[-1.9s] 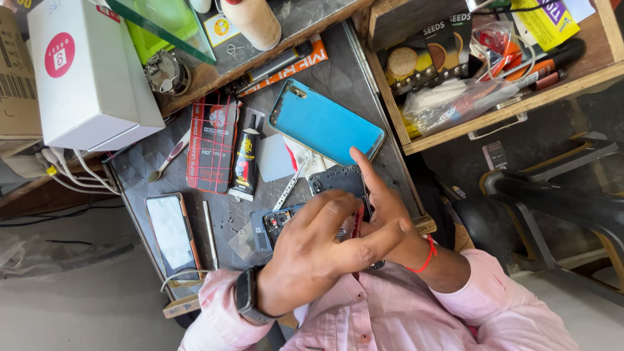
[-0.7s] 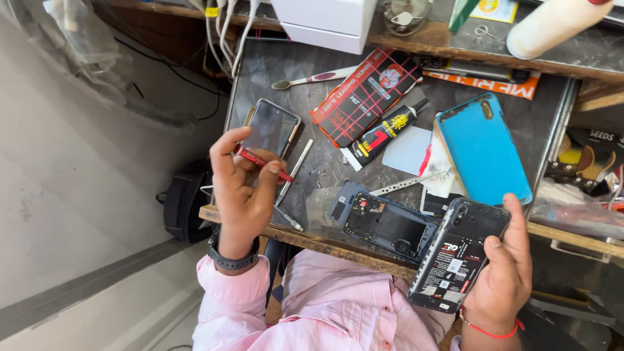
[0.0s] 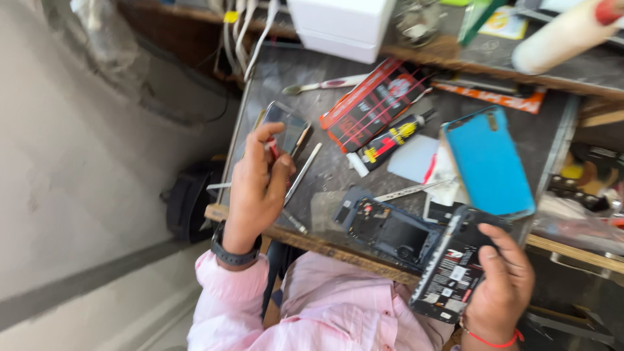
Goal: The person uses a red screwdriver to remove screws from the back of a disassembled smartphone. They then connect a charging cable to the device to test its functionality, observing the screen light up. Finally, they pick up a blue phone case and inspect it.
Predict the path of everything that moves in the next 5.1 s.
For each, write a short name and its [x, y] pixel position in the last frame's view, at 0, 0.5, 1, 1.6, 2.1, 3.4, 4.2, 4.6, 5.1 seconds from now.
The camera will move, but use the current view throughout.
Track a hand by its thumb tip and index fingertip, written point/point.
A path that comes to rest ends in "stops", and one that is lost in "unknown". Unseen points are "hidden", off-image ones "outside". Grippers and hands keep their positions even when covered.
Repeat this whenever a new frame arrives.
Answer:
black smartphone with exposed battery: [458, 265] [447, 255] [450, 256] [454, 256] [454, 255] [459, 264] stops
red screwdriver: [275, 152] hidden hidden hidden hidden [273, 202] [254, 222] [260, 209] [273, 205]
left hand: [281, 159]/[275, 128] [385, 66]/[401, 56] outside [404, 13]/[396, 17] [411, 32]/[402, 32] [274, 200]/[280, 191] [239, 215]/[263, 217] [269, 207]/[248, 192] [283, 207]/[257, 189]
right hand: [487, 249]/[484, 229] [470, 241]/[467, 217] [473, 242]/[469, 217] [476, 243]/[472, 216] [477, 244]/[474, 217] [482, 260]/[479, 231] [486, 262]/[482, 237] [486, 261]/[482, 237] [482, 259]/[479, 233]

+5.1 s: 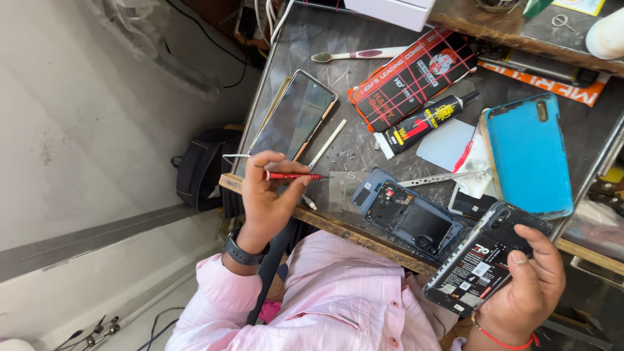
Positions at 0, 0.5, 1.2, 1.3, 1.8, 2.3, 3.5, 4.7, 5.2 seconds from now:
black smartphone with exposed battery: [487, 258] [473, 256] [467, 264] [465, 265] [466, 265] [469, 264] stops
red screwdriver: [295, 175] [307, 176] [425, 222] [425, 228] [441, 247] [427, 221] [498, 228] [503, 220] [494, 222]
left hand: [305, 179]/[281, 157] [318, 180]/[292, 159] [428, 230]/[411, 201] [428, 236]/[411, 208] [457, 262]/[437, 238] [446, 232]/[418, 212] [489, 247]/[553, 238] [484, 244]/[542, 228] [485, 246]/[549, 242]
right hand: [515, 261]/[515, 233] [480, 250]/[485, 242] [459, 261]/[462, 253] [460, 260]/[463, 253] [459, 260]/[463, 252] [452, 260]/[466, 240] [456, 258]/[472, 230] [466, 256]/[520, 216] [465, 257]/[517, 215]

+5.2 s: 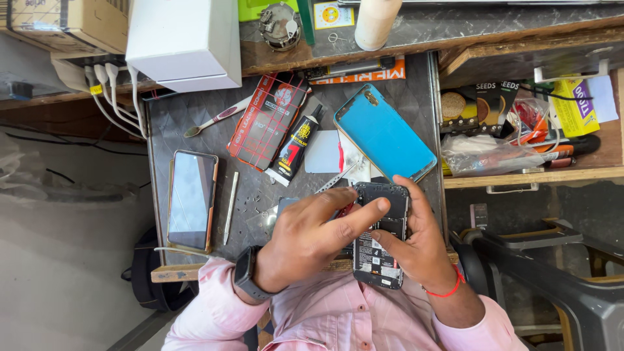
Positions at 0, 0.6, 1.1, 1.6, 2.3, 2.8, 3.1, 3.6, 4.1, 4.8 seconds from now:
black smartphone with exposed battery: [380, 235] [387, 246] [387, 251] [410, 225] [384, 248] [389, 237] [388, 236] [376, 237] [381, 235] [382, 236]
red screwdriver: [347, 207] [349, 204] [347, 210] [359, 205] [350, 201] [337, 208] [351, 207] [274, 218] [189, 231] [188, 211]
left hand: [357, 227]/[382, 205] [360, 217]/[353, 210] [362, 222]/[353, 218] [369, 223]/[370, 215] [361, 209]/[359, 202] [357, 206]/[333, 199] [364, 204]/[349, 203] [358, 225]/[379, 202] [217, 226]/[153, 202] [200, 212]/[188, 191]
right hand: [373, 233]/[394, 178] [386, 242]/[401, 185] [385, 249]/[406, 194] [406, 222]/[413, 172] [381, 238]/[382, 212] [383, 224]/[381, 201] [381, 224]/[380, 200] [372, 222]/[370, 200] [379, 221]/[379, 203] [384, 220]/[380, 205]

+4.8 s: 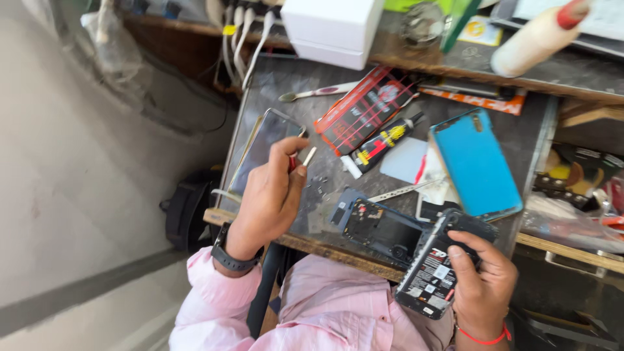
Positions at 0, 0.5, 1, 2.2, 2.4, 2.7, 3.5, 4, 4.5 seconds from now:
left hand: [300, 168]/[301, 145] [391, 60]/[398, 45] [399, 41]/[405, 17] [406, 33]/[420, 9] [418, 27]/[422, 18] [417, 19]/[414, 22] [426, 3]/[414, 6] outside outside
right hand: [451, 249]/[452, 233] [448, 244]/[447, 229] [447, 243]/[446, 229] [448, 243]/[448, 228] [448, 243]/[447, 228] [449, 243]/[448, 227] stops

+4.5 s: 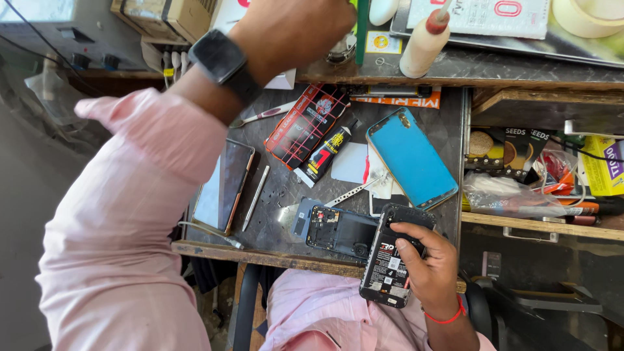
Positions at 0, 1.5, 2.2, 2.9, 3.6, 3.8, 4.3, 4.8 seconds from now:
red screwdriver: hidden hidden [232, 193] [247, 192] [347, 226] [350, 229] [356, 241] [366, 245]
left hand: [330, 20]/[330, 18] [207, 192]/[226, 169] [227, 194]/[220, 190] [231, 197]/[222, 193] [323, 215]/[318, 209] [327, 221]/[320, 214] [334, 243]/[327, 240] [352, 257]/[337, 248]
right hand: [399, 241]/[395, 226] [405, 245]/[402, 230] [403, 245]/[400, 231] [396, 246]/[396, 232] [388, 259]/[391, 242] [388, 259]/[390, 249] stops

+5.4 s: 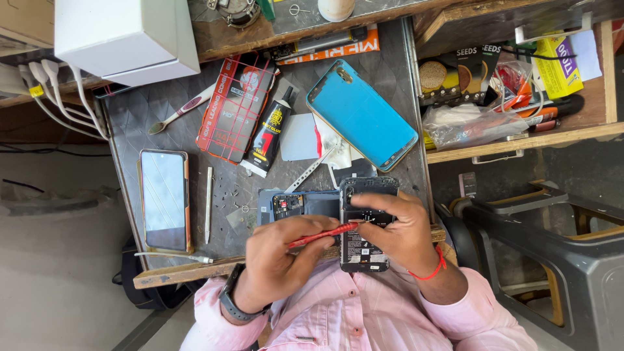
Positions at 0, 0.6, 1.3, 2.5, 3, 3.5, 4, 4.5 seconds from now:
black smartphone with exposed battery: [368, 224] [365, 222] [363, 219] [367, 212] [354, 220] [361, 221] [366, 219] [370, 230]
red screwdriver: [322, 235] [353, 224] [368, 214] hidden hidden hidden [175, 208] [293, 217]
left hand: [331, 238]/[314, 229] [349, 236]/[344, 235] [359, 240]/[366, 229] [353, 242]/[394, 246] [347, 242]/[400, 254] [272, 221]/[262, 182] [188, 201]/[144, 182] [306, 222]/[272, 178]
right hand: [357, 223]/[359, 198] [373, 211]/[391, 152] [368, 210]/[393, 151] [366, 206]/[383, 155] [360, 212]/[372, 160] [360, 214]/[379, 170] [361, 209]/[361, 197] [360, 231]/[361, 212]

